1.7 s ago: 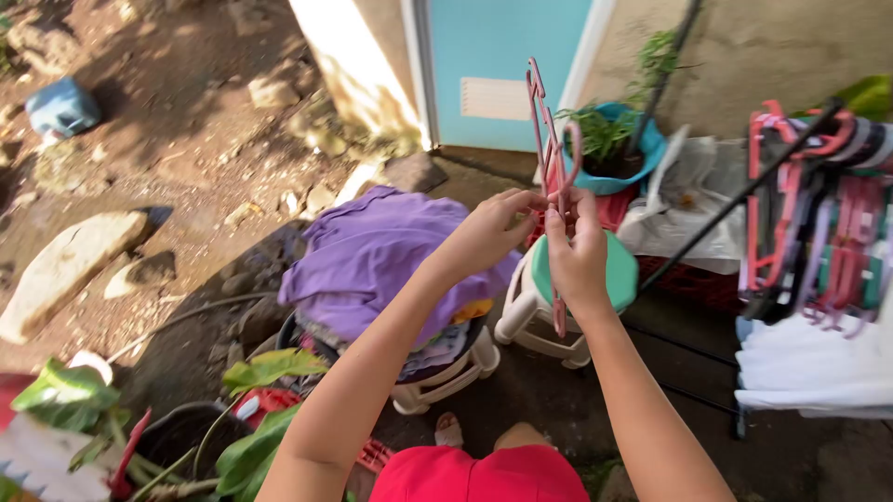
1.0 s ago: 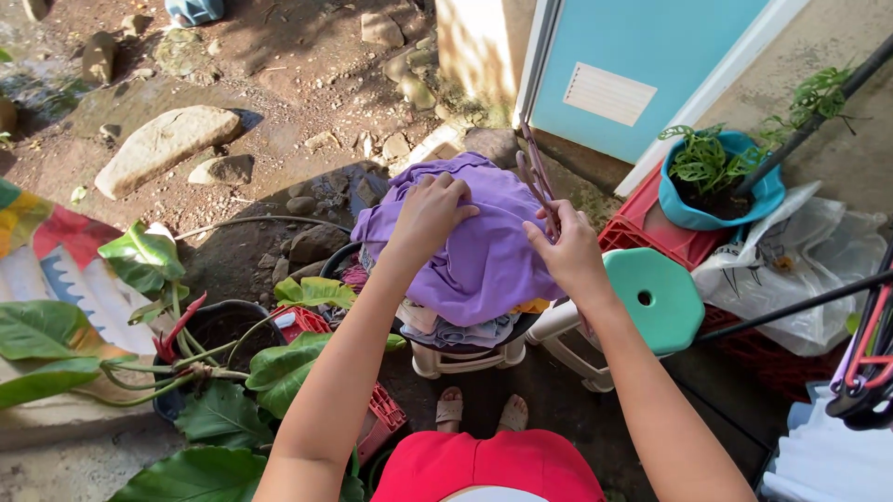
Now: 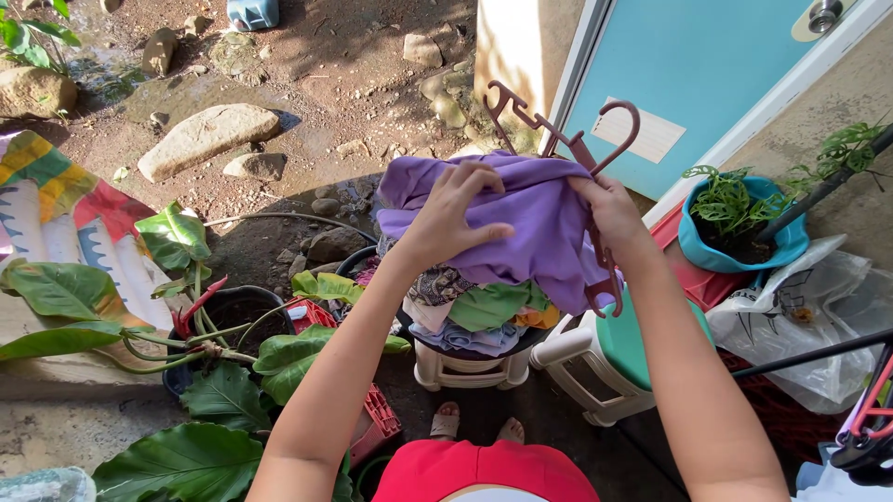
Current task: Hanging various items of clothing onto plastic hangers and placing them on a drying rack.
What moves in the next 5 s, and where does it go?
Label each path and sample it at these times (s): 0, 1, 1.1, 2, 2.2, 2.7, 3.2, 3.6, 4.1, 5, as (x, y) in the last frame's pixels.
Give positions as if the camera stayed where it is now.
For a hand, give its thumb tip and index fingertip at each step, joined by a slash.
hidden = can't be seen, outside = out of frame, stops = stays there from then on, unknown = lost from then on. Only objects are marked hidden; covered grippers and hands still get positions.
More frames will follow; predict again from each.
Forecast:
pink plastic hanger with notched arms: (575, 179) (550, 207) (554, 201) (699, 126) (748, 127) (799, 229) (774, 341) (793, 356) (827, 378) (888, 376)
purple shirt: (516, 223) (516, 209) (524, 214) (627, 143) (666, 142) (720, 220) (709, 280) (675, 325) (738, 350) (723, 393)
left hand: (514, 237)/(499, 188) (510, 164)/(515, 138) (515, 171)/(519, 141) (521, 253)/(518, 220) (522, 235)/(513, 217) (585, 258)/(586, 222) (675, 294)/(696, 286) (735, 234)/(749, 239) (786, 253)/(794, 286) (726, 278)/(759, 244)
right hand: (573, 175)/(557, 174) (511, 226)/(525, 190) (532, 207)/(536, 197) (753, 82)/(712, 61) (811, 92)/(768, 66) (853, 192)/(832, 213) (815, 279)/(798, 282) (837, 339)/(796, 348) (813, 375)/(800, 360) outside/(871, 385)

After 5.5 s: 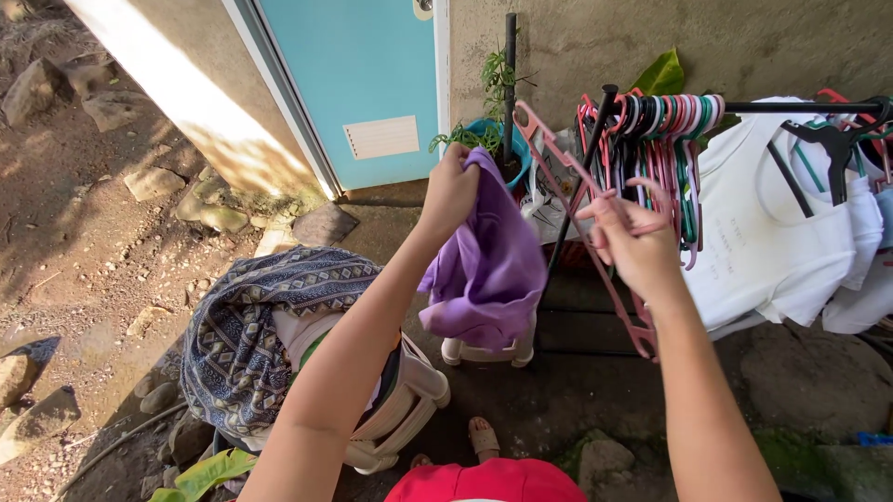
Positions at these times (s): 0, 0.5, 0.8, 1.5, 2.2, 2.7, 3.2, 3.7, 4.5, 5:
pink plastic hanger with notched arms: (593, 223) (590, 260) (551, 270) (546, 241) (577, 184) (509, 185) (546, 209) (558, 215) (589, 181) (539, 183)
purple shirt: (486, 265) (469, 270) (475, 277) (500, 266) (480, 260) (528, 279) (537, 278) (530, 284) (544, 265) (525, 271)
left hand: (472, 164)/(471, 155) (477, 171)/(465, 164) (510, 197)/(499, 179) (488, 192)/(503, 179) (493, 171)/(486, 158) (436, 174)/(429, 168) (482, 188)/(489, 174) (469, 158)/(449, 159) (466, 141)/(451, 128) (491, 158)/(489, 147)
right hand: (599, 206)/(579, 220) (614, 243)/(592, 253) (536, 235)/(527, 250) (545, 218)/(546, 210) (546, 270)/(525, 245) (668, 220)/(651, 219) (594, 222)/(591, 222) (586, 224)/(593, 213) (632, 190)/(641, 187) (632, 240)/(636, 218)

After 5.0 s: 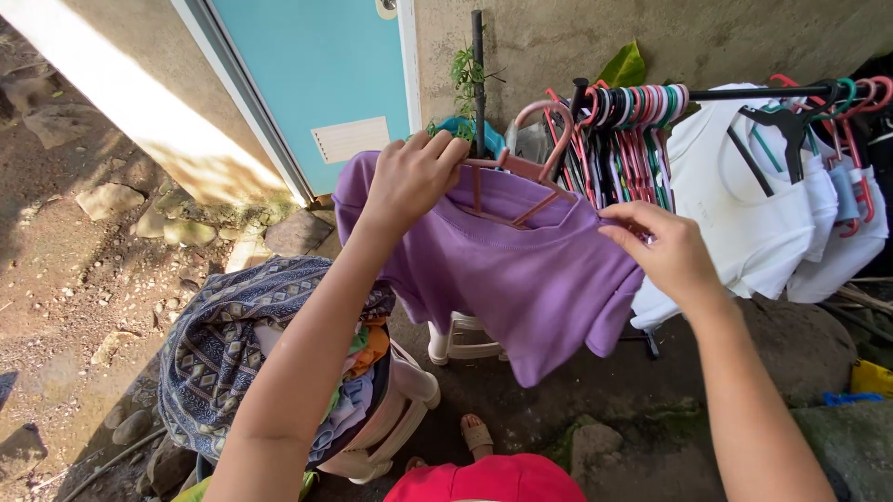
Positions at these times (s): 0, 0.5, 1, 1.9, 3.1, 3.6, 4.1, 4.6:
pink plastic hanger with notched arms: (509, 184) (496, 170) (535, 207) (667, 260) (839, 236) (765, 169) (763, 154) (762, 124)
purple shirt: (502, 272) (517, 262) (507, 284) (605, 326) (764, 307) (707, 235) (710, 221) (707, 208)
left hand: (459, 162)/(457, 151) (433, 151)/(446, 136) (473, 183)/(494, 174) (556, 189)/(547, 186) (759, 186)/(770, 183) (708, 152)/(699, 156) (700, 131)/(686, 127) (739, 150)/(745, 111)
right hand: (603, 233)/(605, 212) (643, 220)/(647, 209) (561, 236)/(567, 221) (710, 277)/(716, 272) (869, 256)/(872, 257) (790, 173)/(790, 182) (781, 151)/(783, 162) (762, 129)/(764, 143)

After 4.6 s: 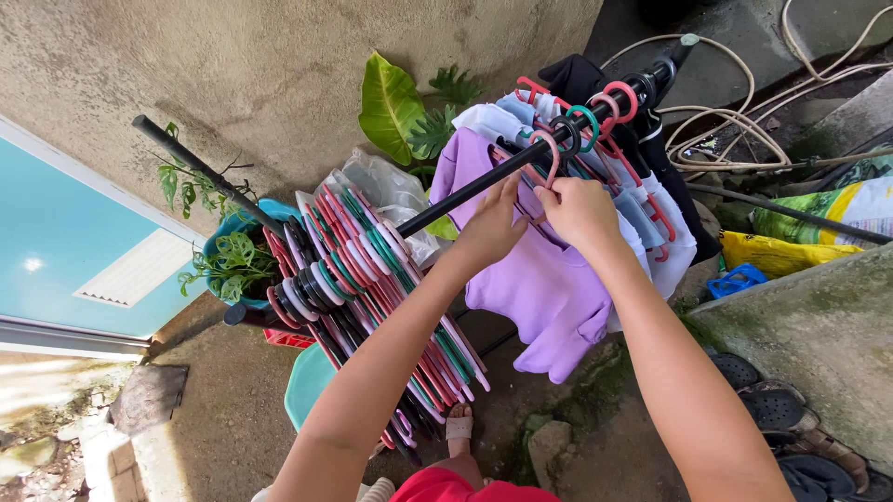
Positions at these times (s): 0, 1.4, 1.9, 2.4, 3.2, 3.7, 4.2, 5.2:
purple shirt: (530, 279) (521, 231) stops
pink plastic hanger with solid shoulders: hidden (442, 313) (436, 303) (447, 300) (594, 384) outside outside outside
left hand: (526, 218)/(513, 166) (433, 332)/(431, 294) (431, 298)/(419, 259) (448, 302)/(436, 259) (519, 399)/(511, 345) outside outside outside
right hand: (537, 190)/(548, 200) (447, 273)/(438, 257) (432, 275)/(427, 257) (450, 287)/(447, 263) (640, 381)/(640, 385) (499, 476)/(499, 482) outside outside

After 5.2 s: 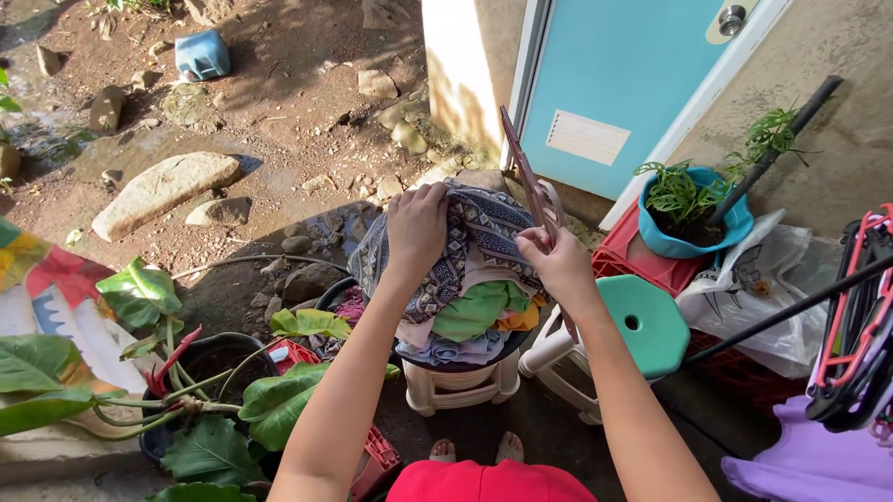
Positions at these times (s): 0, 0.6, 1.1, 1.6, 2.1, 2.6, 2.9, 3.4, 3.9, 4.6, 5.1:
pink plastic hanger with solid shoulders: (537, 216) (574, 198) (769, 228) (747, 304) (744, 337) (780, 325) (757, 321) (770, 339) (873, 361) (760, 366) (786, 283)
dark and white patterned garment: (460, 237) (496, 265) (635, 277) (620, 346) (636, 315) (657, 372) (661, 382) (655, 335) (639, 351) (590, 338) (620, 332)
left hand: (445, 201)/(444, 188) (500, 179)/(510, 174) (638, 260)/(629, 199) (647, 315)/(656, 296) (629, 246)/(643, 252) (692, 317)/(695, 299) (677, 382)/(734, 356) (705, 285)/(700, 288) (668, 238)/(671, 262) (736, 318)/(720, 310) (715, 258)/(707, 245)
right hand: (519, 240)/(528, 239) (544, 244)/(557, 214) (711, 239)/(713, 226) (699, 300)/(726, 326) (691, 352)/(723, 376) (730, 328)/(758, 353) (711, 331)/(739, 351) (710, 341)/(715, 336) (814, 382)/(841, 370) (795, 379)/(767, 388) (792, 403)/(792, 393)

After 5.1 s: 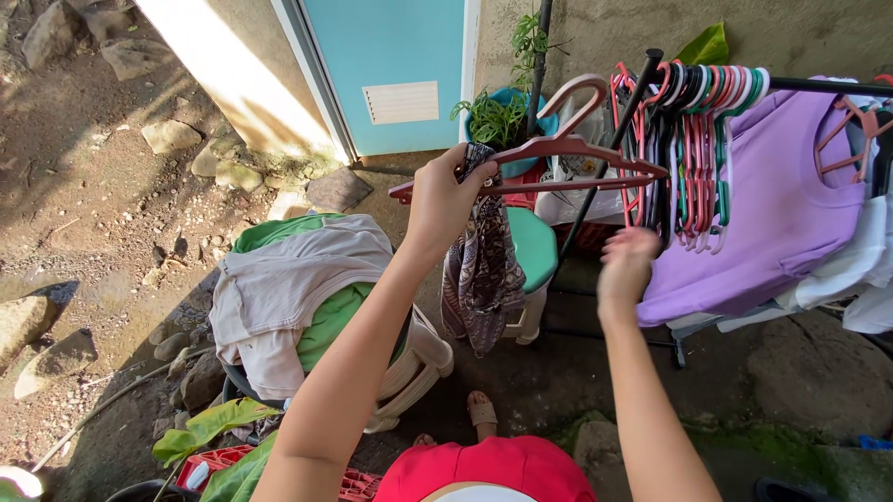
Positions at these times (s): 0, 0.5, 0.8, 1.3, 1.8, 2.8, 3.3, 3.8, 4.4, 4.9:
pink plastic hanger with solid shoulders: (537, 160) (510, 152) (492, 191) (507, 210) (512, 225) (856, 314) outside (865, 198) (845, 144) (852, 137)
dark and white patterned garment: (481, 258) (474, 250) (506, 259) (502, 274) (498, 287) (759, 375) (881, 413) (813, 268) (768, 188) (788, 181)
left hand: (491, 165)/(485, 157) (458, 161)/(449, 165) (437, 188)/(432, 189) (461, 204)/(458, 203) (423, 169)/(422, 199) (723, 250)/(728, 226) (825, 269)/(852, 260) (840, 184)/(872, 156) (826, 147)/(851, 107) (791, 137)/(806, 136)
right hand: (619, 239)/(617, 231) (572, 233)/(564, 235) (651, 202)/(635, 201) (624, 203)/(613, 211) (573, 240)/(583, 230) outside outside outside/(888, 234) (833, 161)/(833, 168) (794, 156)/(803, 155)

